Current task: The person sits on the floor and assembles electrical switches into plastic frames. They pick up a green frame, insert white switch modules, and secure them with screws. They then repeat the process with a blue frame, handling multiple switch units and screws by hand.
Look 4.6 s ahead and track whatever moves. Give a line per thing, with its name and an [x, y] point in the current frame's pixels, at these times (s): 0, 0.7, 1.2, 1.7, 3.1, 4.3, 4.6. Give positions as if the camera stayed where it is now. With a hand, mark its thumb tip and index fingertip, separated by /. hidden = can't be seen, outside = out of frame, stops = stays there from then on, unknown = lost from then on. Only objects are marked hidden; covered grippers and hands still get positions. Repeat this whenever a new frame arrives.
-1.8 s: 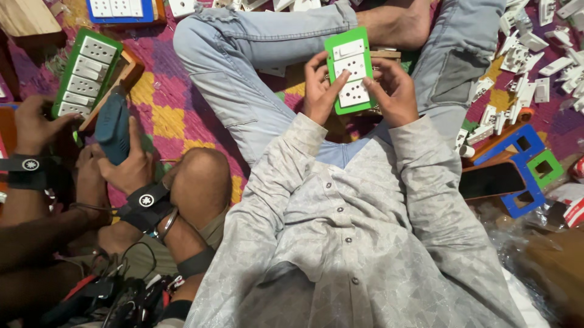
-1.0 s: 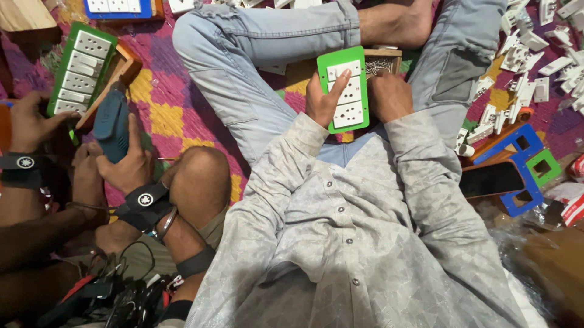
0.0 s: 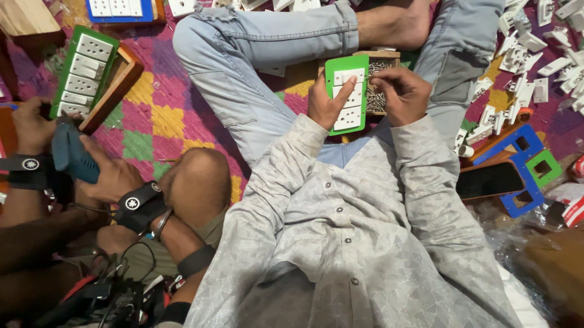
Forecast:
green switch plate with white modules: [347, 93] [425, 115] [447, 111] [469, 95] [412, 42] [366, 59] [377, 53]
small metal screw: [371, 80] [438, 102] [467, 87] hidden hidden hidden hidden
left hand: [355, 80]/[346, 73] [437, 107]/[423, 88] [460, 97]/[446, 87] [462, 91]/[437, 64] [382, 63]/[420, 56] [337, 71]/[377, 65] [347, 67]/[390, 60]
right hand: [380, 77]/[380, 73] [442, 103]/[450, 100] [471, 89]/[484, 80] [483, 102]/[477, 87] [427, 119]/[421, 110] [403, 93]/[406, 82] [420, 85]/[424, 77]

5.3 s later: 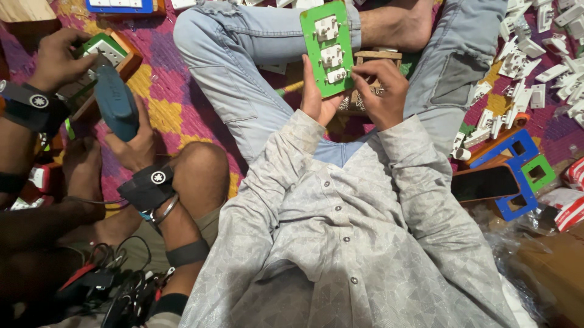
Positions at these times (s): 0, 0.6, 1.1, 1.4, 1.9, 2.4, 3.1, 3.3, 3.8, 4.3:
right hand: [354, 75]/[357, 67] [357, 76]/[359, 65] [354, 77]/[357, 66] [356, 78]/[362, 68] [355, 88]/[360, 77] [348, 89]/[358, 72] [351, 90]/[358, 81] [350, 91]/[353, 71] [353, 91]/[356, 70] [357, 87]/[358, 68]

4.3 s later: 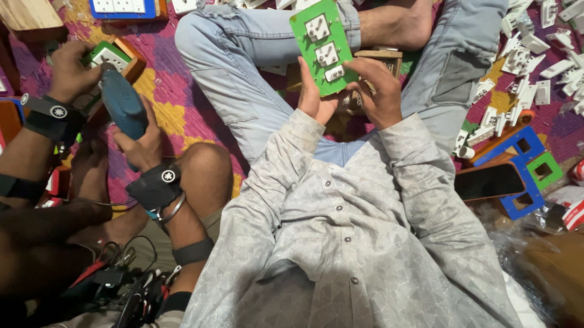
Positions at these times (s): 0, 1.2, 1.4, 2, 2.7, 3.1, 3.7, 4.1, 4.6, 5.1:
green switch plate with white modules: [323, 48] outside outside outside outside outside outside outside outside hidden
orange-brown wooden switch box: hidden outside outside outside outside outside outside [72, 25] outside hidden
left hand: [297, 58]/[336, 52] [333, 67]/[338, 55] [330, 63]/[332, 49] [331, 62]/[331, 49] [341, 55]/[340, 44] [329, 42]/[329, 29] [69, 135]/[79, 94] [55, 36]/[68, 25] outside outside
right hand: [350, 84]/[350, 65] outside outside outside unknown

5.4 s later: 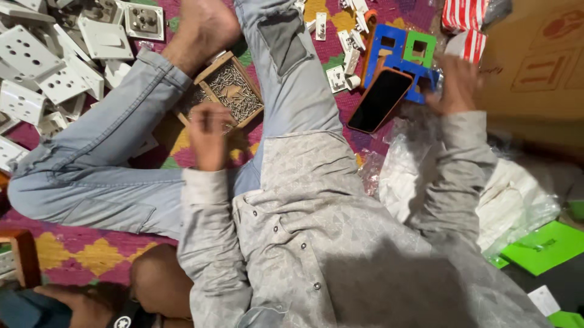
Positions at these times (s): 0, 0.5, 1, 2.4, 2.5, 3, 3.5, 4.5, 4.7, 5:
blue plastic frame with three openings: [412, 80] [427, 52] [322, 45] [214, 82] [215, 81] [202, 85] [233, 99] [256, 84] [311, 49] [320, 39]
orange-brown wooden switch box: hidden hidden [286, 38] [211, 83] [213, 81] [194, 85] [244, 97] [239, 98] [222, 89] [176, 33]
left hand: [212, 108]/[211, 108] [232, 103]/[230, 104] [230, 98]/[228, 75] [197, 104]/[189, 87] [193, 106]/[189, 86] [219, 120]/[183, 88] [209, 108]/[182, 91] [199, 102]/[195, 96] [177, 97]/[179, 91] [122, 32]/[112, 31]
right hand: [427, 91]/[436, 55] [433, 73]/[450, 45] [331, 82]/[337, 28] [231, 142]/[212, 69] [232, 140]/[213, 67] [229, 117]/[224, 66] [231, 98]/[223, 47] [245, 78]/[228, 65] [282, 44]/[268, 24] [292, 35]/[277, 13]

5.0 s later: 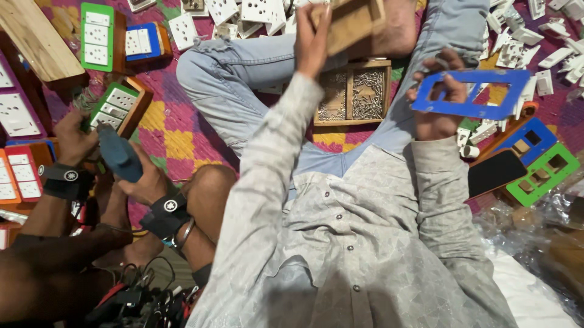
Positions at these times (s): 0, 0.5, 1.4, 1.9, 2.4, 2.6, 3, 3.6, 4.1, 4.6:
blue plastic frame with three openings: [471, 94] [415, 88] [312, 56] [327, 55] [324, 57] [322, 56] [332, 60] [336, 58] [336, 69] [315, 62]
orange-brown wooden switch box: [351, 23] [343, 16] [328, 3] [328, 3] [328, 3] [328, 3] [328, 3] [328, 3] hidden hidden
white socket module: hidden hidden hidden hidden hidden hidden [348, 68] [328, 79] [321, 78] [292, 75]
left hand: outside [334, 5]/outside [281, 63]/[293, 57] [299, 58]/[309, 53] [289, 57]/[308, 53] [288, 55]/[306, 51] [307, 69]/[313, 53] [302, 71]/[318, 53] [315, 73]/[316, 58] [294, 70]/[296, 61]
right hand: [451, 76]/[450, 53] [412, 73]/[421, 46] [495, 73]/[503, 68] [492, 53]/[527, 28] [501, 47]/[521, 31] [510, 26]/[530, 12] [362, 71]/[359, 66] [336, 85]/[342, 83] [341, 80]/[354, 85] [346, 89]/[351, 83]

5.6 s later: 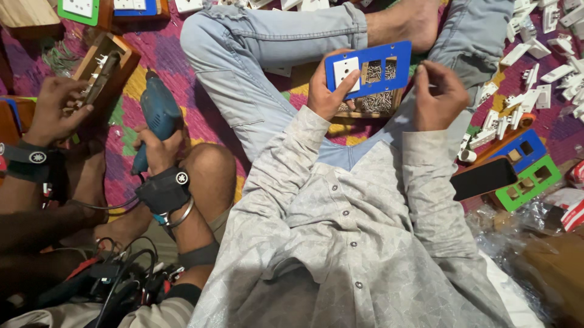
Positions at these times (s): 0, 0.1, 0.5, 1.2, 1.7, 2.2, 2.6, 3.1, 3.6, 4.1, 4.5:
blue plastic frame with three openings: [368, 70] [371, 71] [382, 73] [385, 76] [400, 67] [400, 72] [339, 42] [322, 41] [327, 42] [343, 45] [348, 49]
white socket module: [347, 75] [349, 75] [360, 77] [363, 80] [373, 68] [374, 75] [340, 64] [330, 62] [333, 66] [347, 71] [350, 75]
small metal screw: [421, 64] [415, 64] [369, 70] hidden hidden hidden hidden hidden hidden hidden hidden
left hand: [356, 74]/[352, 53] [359, 75]/[355, 54] [369, 79]/[365, 57] [371, 82]/[367, 56] [381, 90]/[369, 54] [386, 100]/[370, 60] [325, 62]/[340, 50] [299, 55]/[340, 47] [301, 56]/[343, 50] [315, 60]/[350, 56] [320, 62]/[351, 57]
right hand: [418, 68]/[421, 64] [415, 70]/[418, 65] [372, 78]/[377, 66] [389, 66]/[433, 43] [433, 59]/[417, 71] [436, 57]/[416, 71] [358, 96]/[357, 91] [341, 107]/[341, 105] [346, 93]/[351, 88] [375, 80]/[379, 69] [369, 79]/[373, 68]

